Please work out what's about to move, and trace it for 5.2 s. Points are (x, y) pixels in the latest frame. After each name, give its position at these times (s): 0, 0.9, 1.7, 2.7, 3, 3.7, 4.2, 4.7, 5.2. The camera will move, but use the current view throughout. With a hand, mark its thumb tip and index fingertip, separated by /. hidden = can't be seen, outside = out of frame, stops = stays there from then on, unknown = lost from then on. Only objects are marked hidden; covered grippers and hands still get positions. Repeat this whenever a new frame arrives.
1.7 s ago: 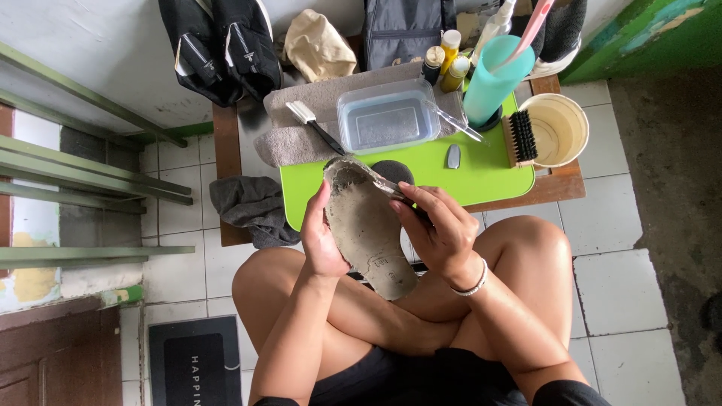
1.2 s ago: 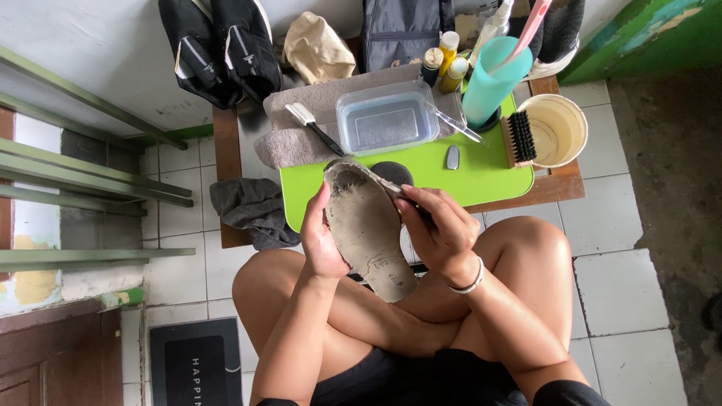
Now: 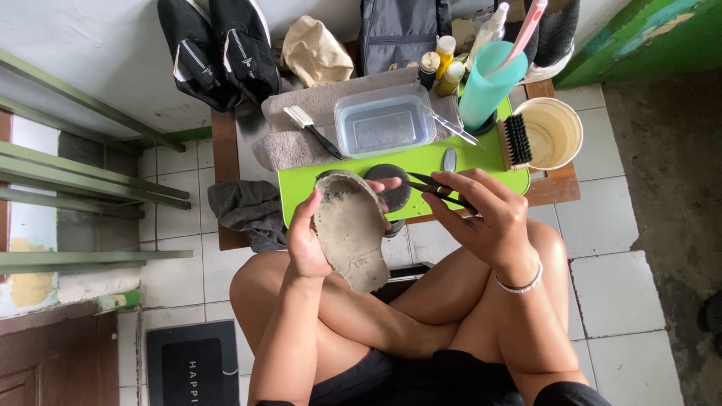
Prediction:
worn beige insole: (350, 229) (374, 236) (372, 236) (355, 227) stops
black thread snips: (438, 189) (425, 195) (441, 179) (389, 200) (391, 201) (391, 200) (389, 203) (395, 198) (396, 197)
left hand: (312, 190)/(379, 182) (355, 199)/(384, 183) (343, 191)/(377, 180) (306, 186)/(338, 167) (311, 185)/(341, 165) (310, 185)/(342, 165) (310, 182)/(354, 174) (316, 187)/(342, 172) (313, 185)/(336, 171)
right hand: (433, 189)/(435, 177) (396, 201)/(409, 182) (423, 181)/(427, 174) (382, 203)/(387, 179) (384, 202)/(386, 184) (386, 203)/(386, 187) (386, 203)/(384, 189) (388, 200)/(388, 184) (390, 200)/(393, 180)

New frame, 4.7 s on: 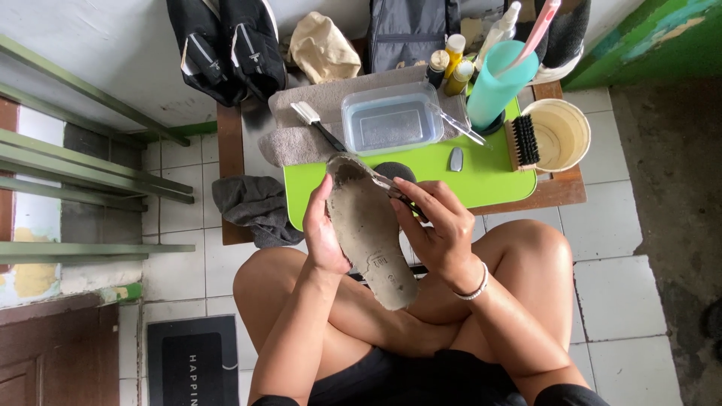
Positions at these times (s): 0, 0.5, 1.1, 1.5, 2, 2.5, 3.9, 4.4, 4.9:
worn beige insole: (368, 229) (364, 226) (366, 226) (366, 226) (367, 228) (369, 228) (369, 228) (372, 228) (391, 235)
black thread snips: (403, 195) (404, 194) (398, 194) (398, 195) (400, 194) (400, 193) (410, 190) (437, 179) (430, 180)
left hand: (321, 182)/(348, 168) (319, 181)/(342, 167) (326, 176)/(348, 163) (328, 174)/(353, 163) (325, 177)/(349, 167) (325, 179)/(351, 165) (325, 178)/(357, 170) (340, 179)/(382, 173) (381, 191)/(388, 167)
right hand: (395, 197)/(396, 181) (397, 197)/(401, 177) (394, 194)/(393, 180) (394, 195)/(393, 182) (394, 194)/(393, 180) (396, 194)/(395, 178) (404, 191)/(411, 174) (414, 181)/(425, 162) (409, 185)/(418, 168)

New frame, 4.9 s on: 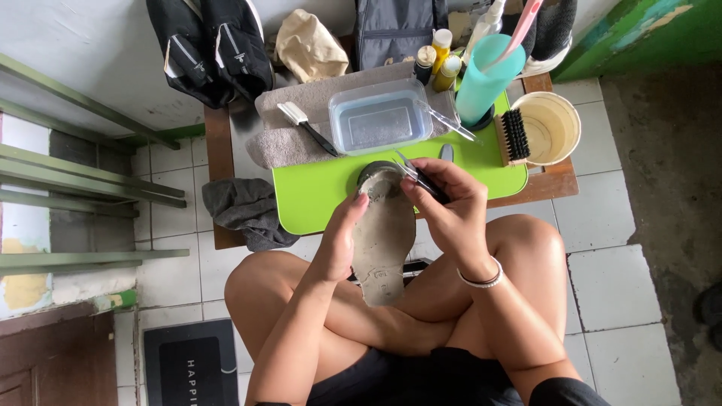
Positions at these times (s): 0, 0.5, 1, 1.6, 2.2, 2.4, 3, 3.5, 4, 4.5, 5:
worn beige insole: (384, 235) (387, 244) (395, 198) (307, 225) (289, 205) (295, 208) (284, 215) stops
black thread snips: (421, 178) (421, 182) (449, 137) (406, 183) (421, 199) (400, 196) (384, 195) (387, 196) (388, 197) stops
left hand: (371, 191)/(378, 167) (378, 205)/(387, 212) (459, 323)/(456, 313) (373, 208)/(339, 188) (368, 187)/(350, 168) (358, 191)/(340, 175) (346, 197)/(340, 191) (347, 202)/(347, 202) (350, 204)/(346, 198) stops
right hand: (400, 184)/(409, 167) (402, 191)/(410, 179) (439, 166)/(432, 153) (393, 199)/(398, 190) (406, 201)/(423, 178) (388, 200)/(400, 176) (376, 196)/(381, 179) (382, 196)/(384, 180) (382, 198)/(383, 182) stops

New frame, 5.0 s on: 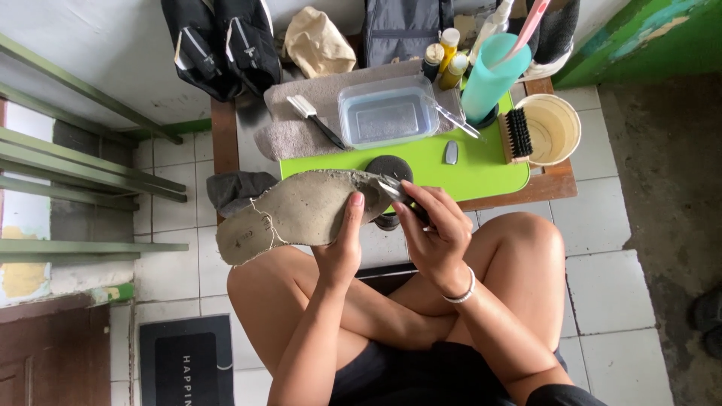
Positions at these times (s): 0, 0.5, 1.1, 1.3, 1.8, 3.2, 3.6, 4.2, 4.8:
worn beige insole: (301, 211) (296, 208) (303, 207) (302, 206) (299, 206) (303, 197) (299, 199) (301, 199) (293, 196)
black thread snips: (406, 198) (457, 179) (421, 190) (415, 196) (413, 199) (422, 198) (416, 200) (433, 190) (423, 168)
left hand: (364, 203)/(355, 193) (360, 202)/(343, 186) (369, 199)/(364, 181) (357, 197)/(365, 185) (350, 197)/(354, 179) (358, 196)/(351, 185) (355, 195)/(344, 182) (359, 199)/(347, 182) (352, 195)/(337, 175)
right hand: (398, 199)/(403, 182) (446, 185)/(449, 166) (410, 193)/(406, 179) (404, 202)/(403, 183) (398, 206)/(397, 189) (408, 205)/(404, 189) (407, 212)/(404, 196) (422, 193)/(419, 178) (419, 172)/(415, 156)

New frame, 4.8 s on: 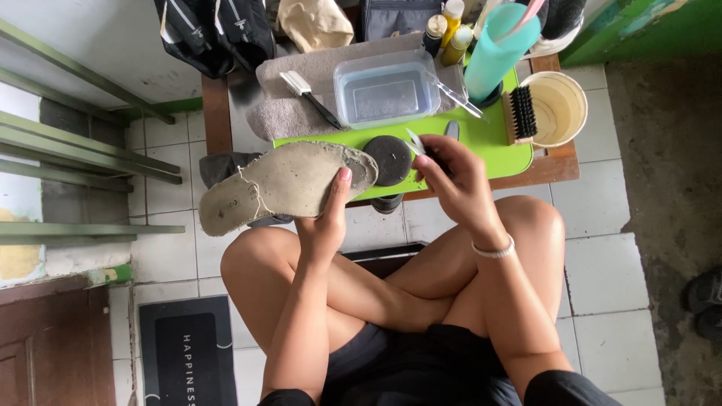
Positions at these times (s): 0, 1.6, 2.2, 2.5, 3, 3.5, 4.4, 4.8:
worn beige insole: (289, 183) hidden (299, 186) stops
black thread snips: (424, 152) (404, 177) (404, 177) (402, 180) stops
right hand: (420, 157)/(416, 140) (399, 179)/(396, 163) (400, 179)/(398, 164) (400, 181)/(397, 167) stops

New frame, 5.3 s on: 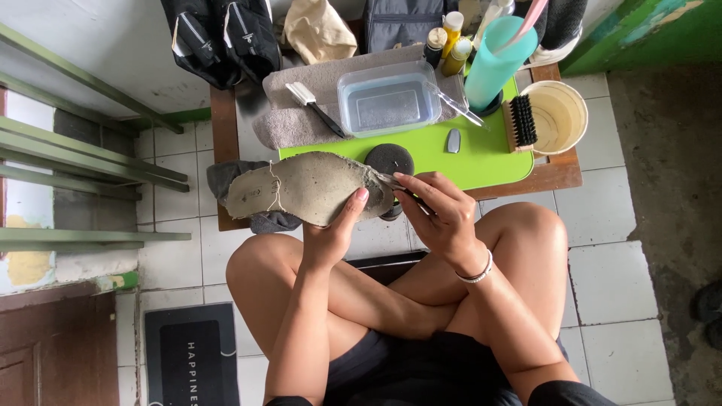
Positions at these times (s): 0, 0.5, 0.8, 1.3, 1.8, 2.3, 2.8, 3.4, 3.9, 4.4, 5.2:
worn beige insole: (309, 188) (307, 188) (310, 186) (298, 193) (309, 193) (313, 192) (310, 190) (288, 192) stops
black thread snips: (404, 189) (402, 192) (402, 191) (410, 190) (405, 190) (404, 190) (425, 185) (461, 154) (410, 170) (436, 183) (464, 202)
round black sponge pad: (389, 166) (389, 166) (389, 166) (389, 166) (389, 166) (389, 166) (389, 166) (389, 166) (386, 179) (404, 192) (438, 206)
left hand: (364, 200)/(358, 184) (362, 204)/(354, 185) (362, 207)/(356, 185) (362, 201)/(352, 179) (369, 205)/(364, 184) (372, 205)/(367, 187) (367, 203)/(363, 185) (347, 195)/(331, 173) stops
right hand: (399, 188)/(395, 176) (401, 190)/(396, 179) (401, 190)/(394, 181) (403, 191)/(403, 173) (398, 189)/(395, 174) (397, 188)/(395, 175) (416, 188)/(421, 169) (444, 164)/(449, 147) (388, 190)/(407, 162) (425, 192)/(419, 174) (466, 211)/(456, 194)

